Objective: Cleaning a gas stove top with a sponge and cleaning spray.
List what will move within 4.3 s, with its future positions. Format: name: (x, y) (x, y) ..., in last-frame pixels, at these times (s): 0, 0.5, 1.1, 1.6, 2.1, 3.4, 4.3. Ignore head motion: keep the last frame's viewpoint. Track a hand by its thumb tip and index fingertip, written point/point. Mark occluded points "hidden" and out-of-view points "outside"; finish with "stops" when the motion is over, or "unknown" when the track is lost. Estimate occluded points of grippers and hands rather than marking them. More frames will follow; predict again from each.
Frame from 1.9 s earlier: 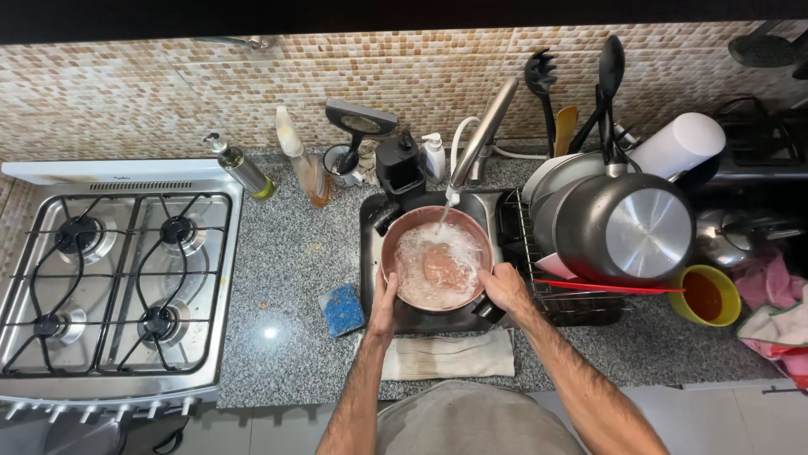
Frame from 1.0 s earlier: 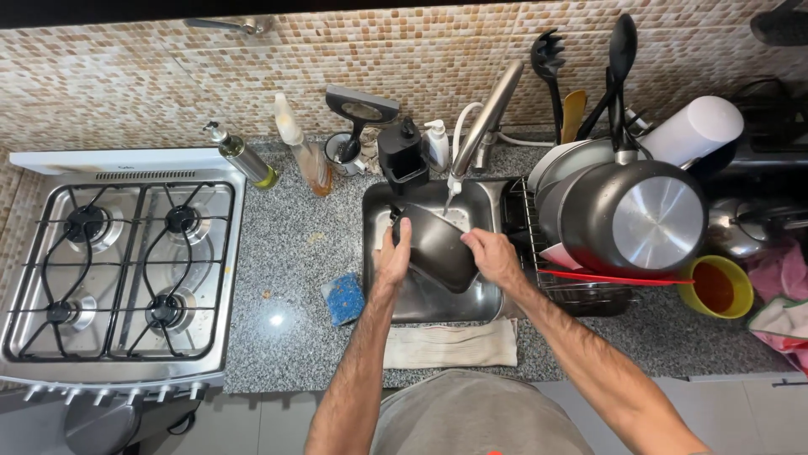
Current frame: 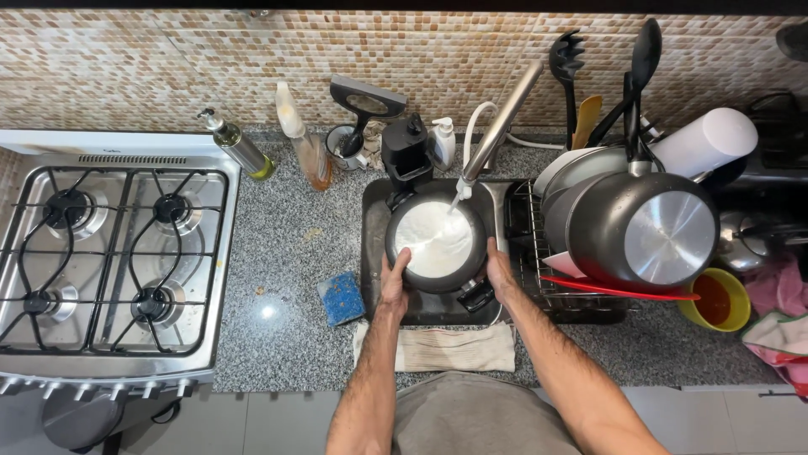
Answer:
left hand: (409, 248)/(394, 242) (422, 256)/(396, 248) (409, 262)/(389, 260) (414, 260)/(388, 256) (424, 255)/(404, 245) (407, 243)/(400, 233) (406, 249)/(402, 261)
right hand: (494, 238)/(479, 254) (450, 230)/(472, 215) (426, 220)/(424, 196) (421, 219)/(413, 211) (457, 197)/(468, 209) (452, 248)/(478, 225) (466, 247)/(466, 221)

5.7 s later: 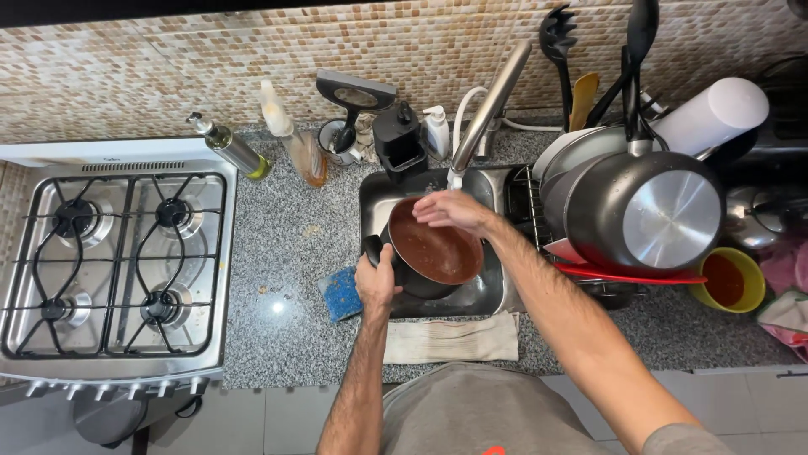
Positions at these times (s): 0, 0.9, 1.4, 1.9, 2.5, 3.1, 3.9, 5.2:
dark gray two-handled pot with copper-colored interior: (433, 248) (441, 253) (470, 250) (487, 229) (502, 202) (489, 188) (453, 179) (414, 188)
left hand: (389, 245)/(380, 255) (373, 233)/(380, 250) (410, 212)/(415, 224) (434, 189)/(437, 199) (442, 163)/(446, 153) (418, 150)/(419, 137) (378, 166)/(372, 154) (351, 212)/(341, 203)
right hand: (438, 208)/(417, 204) (513, 241)/(537, 216) (522, 273)/(562, 232) (510, 282)/(564, 227) (528, 277)/(572, 232) (529, 259)/(560, 229) (501, 230)/(523, 194) (465, 207)/(475, 169)

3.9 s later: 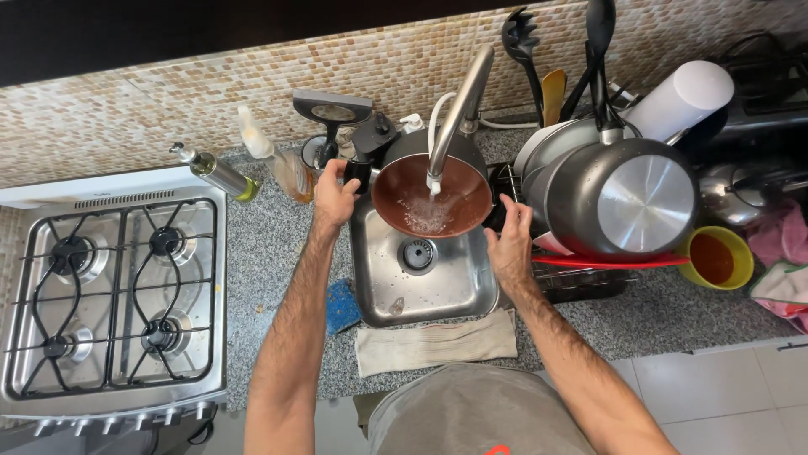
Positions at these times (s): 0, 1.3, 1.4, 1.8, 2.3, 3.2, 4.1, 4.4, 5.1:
dark gray two-handled pot with copper-colored interior: (432, 186) (395, 196) (396, 200) (396, 221) (416, 230) (423, 241) (413, 255) (411, 272) (424, 260)
left hand: (357, 179)/(351, 168) (332, 228)/(322, 220) (338, 230)/(327, 222) (345, 222)/(335, 213) (340, 210)/(334, 206) (351, 214)/(344, 211) (341, 220)/(345, 209) (337, 206)/(351, 233) (348, 215)/(350, 255)
right hand: (485, 231)/(502, 194) (448, 211)/(454, 173) (444, 214)/(451, 174) (438, 243)/(443, 199) (478, 249)/(483, 217) (486, 261)/(484, 234) (472, 292)/(470, 253) (472, 287)/(473, 264) (503, 248)/(496, 277)

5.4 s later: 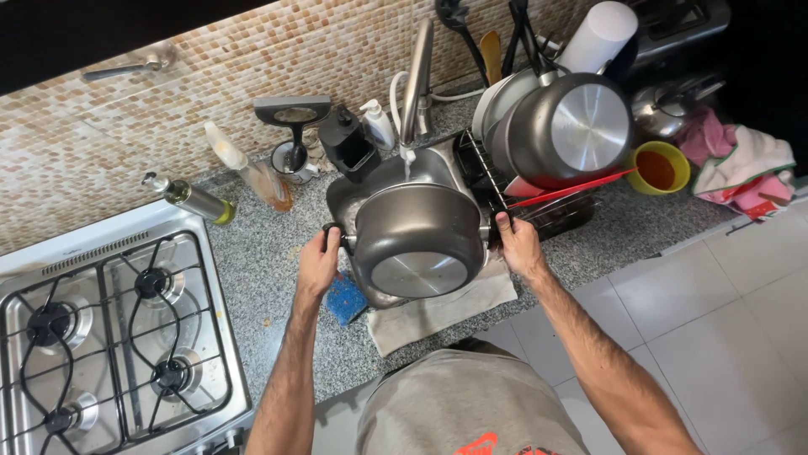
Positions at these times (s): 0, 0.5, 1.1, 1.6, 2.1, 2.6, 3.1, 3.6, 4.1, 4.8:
dark gray two-handled pot with copper-colored interior: (418, 240) (539, 102) (583, 94) (575, 106) (572, 120) (567, 127) stops
blue sponge: (343, 297) (343, 297) (343, 297) (343, 297) (343, 297) (343, 297) (323, 297) (307, 297) (357, 208) (378, 167)
left hand: (334, 230)/(340, 247) (412, 112)/(411, 150) (485, 104)/(476, 144) (483, 121)/(478, 155) (481, 146)/(484, 161) (465, 176)/(463, 178) (353, 279)/(336, 263) (339, 315)/(314, 282) (406, 230)/(366, 198) (388, 170)/(392, 164)
right hand: (501, 210)/(498, 242) (650, 56)/(633, 98) (657, 77)/(645, 121) (650, 89)/(639, 127) (647, 102)/(642, 109) (642, 66)/(670, 34) (405, 278)/(397, 263) (359, 298)/(363, 278) (396, 206)/(395, 211) (397, 183)/(405, 164)

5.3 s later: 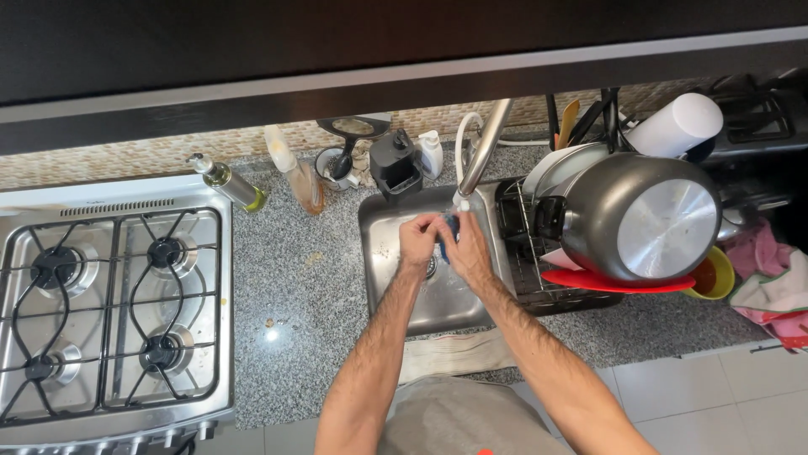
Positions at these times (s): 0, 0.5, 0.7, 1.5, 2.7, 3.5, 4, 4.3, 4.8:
blue sponge: (448, 235) (448, 236) (446, 226) (456, 218) (448, 216) (460, 218) (453, 219) (446, 217) (443, 215)
left hand: (443, 218)/(443, 216) (444, 209)/(445, 208) (442, 205)/(444, 202) (450, 230)/(442, 194) (444, 198)/(439, 187) (442, 210)/(437, 202) (442, 207)/(441, 202) (425, 210)/(422, 199) (450, 223)/(443, 210)
right hand: (439, 220)/(449, 213) (444, 212)/(450, 219) (456, 216)/(452, 214) (464, 211)/(473, 199) (457, 208)/(452, 210) (462, 208)/(470, 198) (457, 207)/(460, 197) stops

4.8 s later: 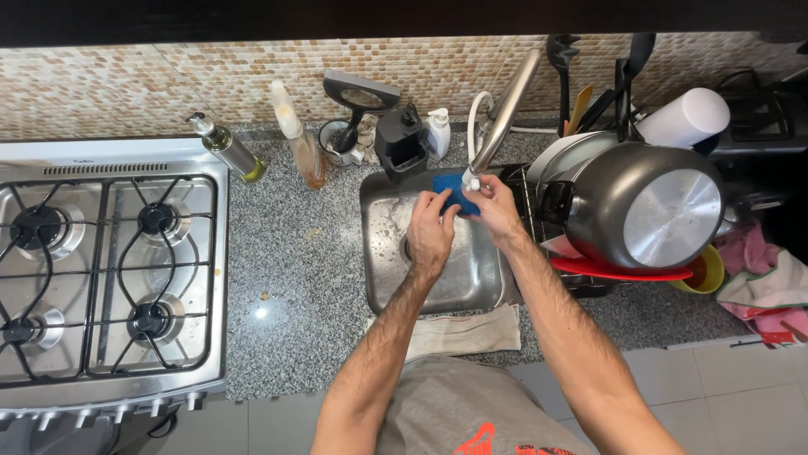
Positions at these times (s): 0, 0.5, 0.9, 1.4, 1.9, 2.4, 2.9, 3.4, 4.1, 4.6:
blue sponge: (456, 195) (469, 190) (472, 191) (465, 200) (464, 210) (461, 207) (463, 201) (468, 205) (472, 196) (469, 205)
left hand: (458, 205)/(451, 192) (440, 207)/(439, 203) (426, 209)/(432, 209) (435, 199)/(435, 203) (459, 198)/(458, 189) (418, 190)/(420, 197) (418, 219)/(431, 206) (445, 197)/(445, 201) (442, 205)/(451, 205) (432, 192)/(437, 190)
right hand: (464, 190)/(469, 181) (478, 184)/(484, 179) (484, 183)/(490, 175) (478, 193)/(480, 181) (465, 206)/(469, 192) (465, 203)/(467, 189) (474, 192)/(472, 180) (477, 196)/(475, 182) (488, 187)/(486, 180) (477, 187)/(475, 182)

